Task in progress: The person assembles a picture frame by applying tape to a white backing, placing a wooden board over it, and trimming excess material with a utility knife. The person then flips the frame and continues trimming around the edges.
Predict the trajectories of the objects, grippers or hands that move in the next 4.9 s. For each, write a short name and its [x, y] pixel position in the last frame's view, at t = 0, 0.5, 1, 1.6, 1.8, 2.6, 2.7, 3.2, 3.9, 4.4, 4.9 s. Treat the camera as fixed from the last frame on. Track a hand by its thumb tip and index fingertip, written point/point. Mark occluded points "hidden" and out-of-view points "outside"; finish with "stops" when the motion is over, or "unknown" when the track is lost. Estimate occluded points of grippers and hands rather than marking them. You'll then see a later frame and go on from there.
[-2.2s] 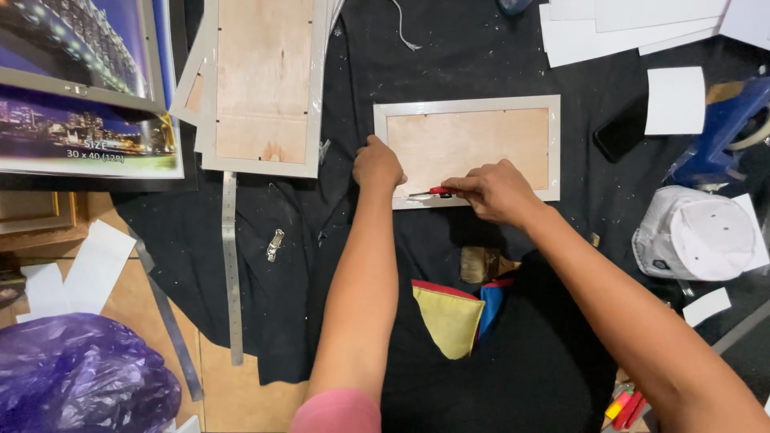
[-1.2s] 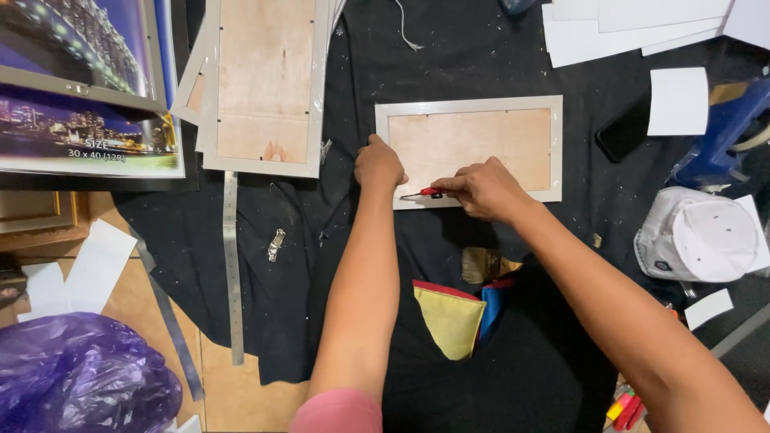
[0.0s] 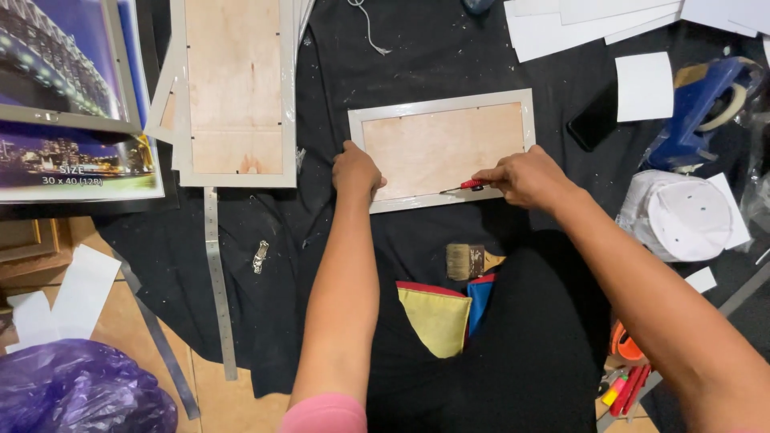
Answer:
red utility knife: [474, 184] [553, 167] [419, 170] [432, 149] [448, 147] [464, 109] [464, 108] [497, 99] [561, 157] [541, 161] [407, 209]
left hand: [381, 185]/[353, 157] [372, 176]/[348, 157] [368, 159]/[342, 147] [365, 166]/[346, 145] [362, 164]/[347, 142] [411, 176]/[412, 133] [411, 176]/[412, 132] [411, 174]/[412, 132] [384, 150]/[354, 138] [417, 169]/[394, 130] [358, 176]/[352, 176]
right hand: [497, 184]/[478, 176] [583, 170]/[559, 160] [421, 186]/[422, 162] [429, 153]/[432, 153] [450, 153]/[448, 152] [481, 112]/[469, 105] [481, 112]/[470, 105] [517, 99]/[507, 92] [562, 165]/[565, 156] [535, 167]/[547, 157] [413, 224]/[405, 199]

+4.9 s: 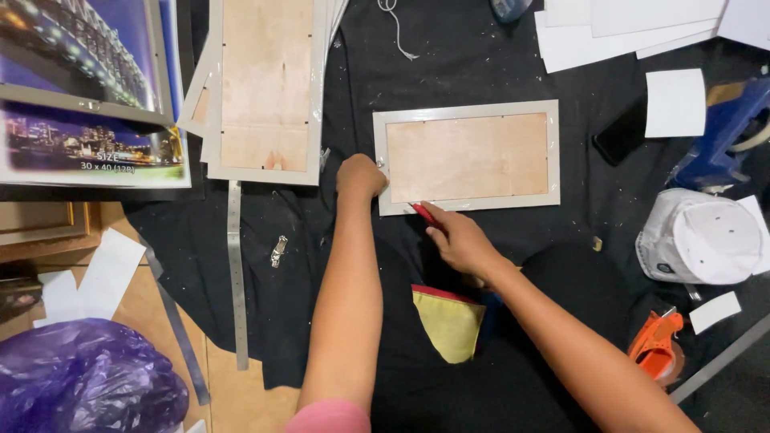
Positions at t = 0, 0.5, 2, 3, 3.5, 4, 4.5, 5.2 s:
light grey picture frame: [467, 158] [466, 159] [471, 151] [480, 149] stops
wooden backing board: [467, 158] [467, 158] [467, 158] [480, 149] stops
red utility knife: [425, 214] [408, 209] [414, 209] [580, 149] [585, 153] [480, 118] [434, 102] [426, 99]
left hand: [377, 178]/[371, 178] [376, 171]/[374, 175] [401, 171]/[388, 178] [405, 166]/[392, 174] [418, 176]/[392, 168] [417, 176]/[394, 168] [420, 182]/[394, 170] [422, 181]/[393, 169]
right hand: [430, 229]/[423, 204] [425, 219]/[408, 204] [425, 222]/[421, 193] [558, 165]/[583, 168] [562, 170]/[586, 171] [487, 124]/[483, 112] [442, 102]/[437, 97] [437, 97]/[430, 90]

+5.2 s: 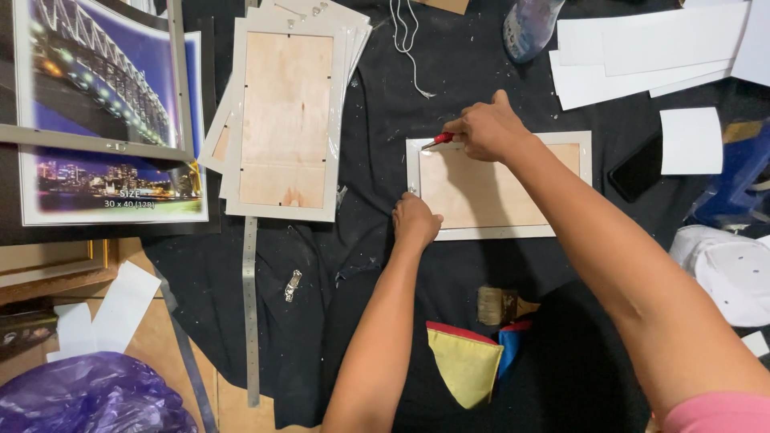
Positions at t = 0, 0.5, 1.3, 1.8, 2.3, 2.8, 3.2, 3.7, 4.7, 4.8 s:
light grey picture frame: [499, 185] [498, 186] [503, 186] [499, 186] [506, 191] [489, 193] [484, 196] [484, 192] [490, 189] [491, 190]
wooden backing board: [499, 186] [499, 186] [499, 185] [495, 185] [503, 189] [486, 190] [486, 193] [477, 187] [493, 187] [494, 187]
red utility knife: [444, 138] [468, 128] [590, 170] [601, 200] [573, 218] [609, 212] [603, 211] [597, 211] [556, 228] [556, 227]
left hand: [438, 217]/[409, 203] [437, 217]/[411, 199] [441, 207]/[422, 202] [438, 194]/[421, 191] [472, 188]/[445, 190] [431, 193]/[423, 189] [435, 193]/[433, 191] [415, 182]/[411, 189] [442, 174]/[435, 180] [442, 174]/[437, 181]
right hand: [455, 137]/[447, 130] [488, 123]/[476, 133] [570, 177]/[594, 169] [578, 201]/[588, 198] [544, 221]/[555, 228] [575, 214]/[587, 225] [575, 215]/[587, 227] [568, 217]/[588, 228] [533, 231]/[542, 241] [533, 231]/[541, 241]

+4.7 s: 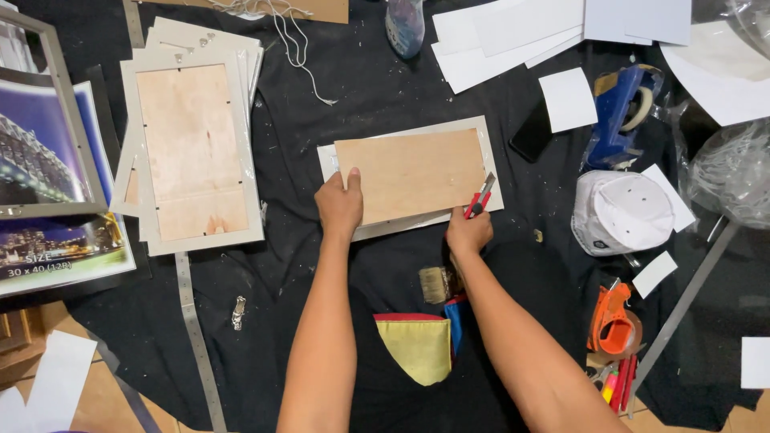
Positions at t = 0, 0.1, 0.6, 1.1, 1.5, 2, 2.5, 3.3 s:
light grey picture frame: [410, 178] [411, 179] [406, 175] [406, 181] [408, 173] [401, 159] stops
wooden backing board: [411, 176] [412, 175] [418, 181] [442, 243] stops
red utility knife: [479, 201] [478, 200] [483, 196] [535, 152] [490, 179] [492, 158] [495, 179] [503, 212]
left hand: [353, 172]/[352, 180] [353, 172]/[354, 179] [369, 177]/[368, 192] [357, 300]/[379, 277] [373, 218]/[343, 202] [347, 203]/[314, 198] [348, 196]/[324, 193] [338, 190]/[307, 185]
right hand: [459, 208]/[471, 216] [460, 208]/[470, 216] [451, 221]/[485, 210] [512, 173]/[521, 180] [478, 194]/[493, 196] [477, 168]/[485, 177] [488, 190]/[502, 195] [420, 170]/[424, 166]

